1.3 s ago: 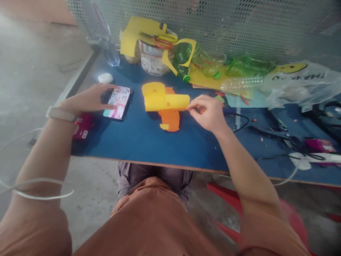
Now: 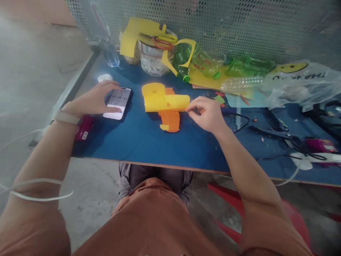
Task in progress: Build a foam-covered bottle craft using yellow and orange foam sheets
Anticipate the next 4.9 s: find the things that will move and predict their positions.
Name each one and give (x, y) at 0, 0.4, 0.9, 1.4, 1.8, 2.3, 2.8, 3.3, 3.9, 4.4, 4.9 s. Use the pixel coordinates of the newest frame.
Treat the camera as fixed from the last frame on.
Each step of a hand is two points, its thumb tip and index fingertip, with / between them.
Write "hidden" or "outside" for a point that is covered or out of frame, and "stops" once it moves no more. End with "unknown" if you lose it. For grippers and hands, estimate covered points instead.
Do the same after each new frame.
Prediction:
left hand: (121, 110)/(123, 90) (116, 93)/(117, 84) (111, 90)/(114, 93) (111, 90)/(116, 93) (110, 90)/(115, 95) (109, 89)/(113, 94) (110, 91)/(115, 95) (109, 88)/(113, 93) (110, 89)/(114, 94) (109, 90)/(114, 94) (111, 92)/(115, 98)

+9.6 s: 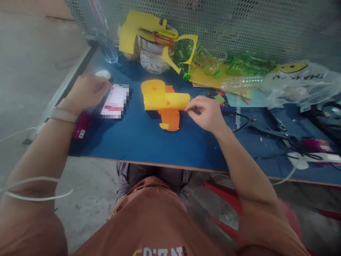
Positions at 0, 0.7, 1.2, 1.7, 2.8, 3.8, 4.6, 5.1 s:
left hand: (106, 84)/(111, 90) (108, 84)/(113, 88) (108, 84)/(113, 88) (108, 83)/(113, 88) (109, 94)/(112, 99) (109, 95)/(112, 100) (104, 107)/(107, 112) (104, 107)/(108, 110)

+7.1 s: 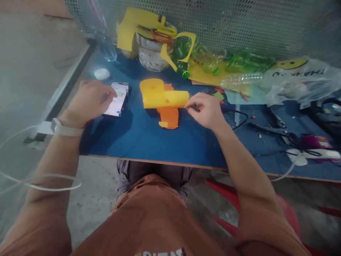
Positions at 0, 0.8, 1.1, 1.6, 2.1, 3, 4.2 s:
left hand: (111, 92)/(114, 97) (115, 97)/(119, 102) (110, 93)/(115, 98) (110, 95)/(113, 100) (110, 96)/(114, 100) (111, 95)/(115, 100) (111, 93)/(119, 95)

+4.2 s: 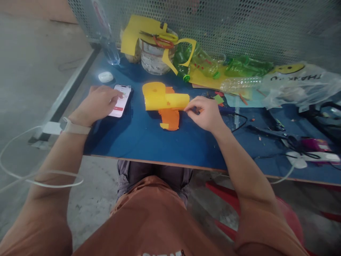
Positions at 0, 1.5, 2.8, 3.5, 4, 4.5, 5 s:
bottle craft covered in yellow and orange foam: (167, 102) (172, 104) (160, 105) (162, 102) (169, 98) (163, 87) (171, 77)
left hand: (114, 96)/(121, 97) (113, 93)/(114, 82) (160, 106)/(154, 79) (162, 107)/(155, 83) (158, 105)/(154, 84) (150, 86)/(146, 70) (140, 81)/(143, 71)
right hand: (187, 110)/(184, 113) (188, 111)/(184, 113) (191, 105)/(188, 97) unknown

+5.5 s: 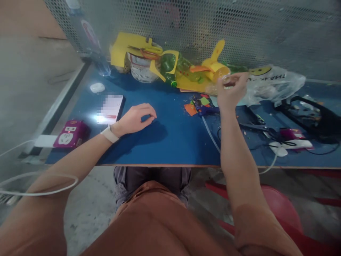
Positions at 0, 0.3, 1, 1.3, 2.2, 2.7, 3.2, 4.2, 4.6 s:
bottle craft covered in yellow and orange foam: (214, 67) (212, 69) (209, 54) (217, 55) (209, 62) (206, 64) stops
clear ribbed plastic bottle: (214, 89) (214, 89) (214, 89) (214, 89) (214, 89) (207, 78) (191, 55) (162, 99) (161, 98)
left hand: (154, 116)/(155, 119) (155, 119)/(156, 121) (155, 120)/(156, 122) (155, 120)/(156, 122) (155, 120)/(156, 123) (155, 120)/(156, 123) (154, 119)/(155, 121) (101, 98)/(108, 91) (101, 99)/(109, 92)
right hand: (222, 81)/(230, 78) (212, 83)/(218, 80) (224, 77)/(229, 77) (229, 81)/(236, 79) (210, 92)/(220, 82) unknown

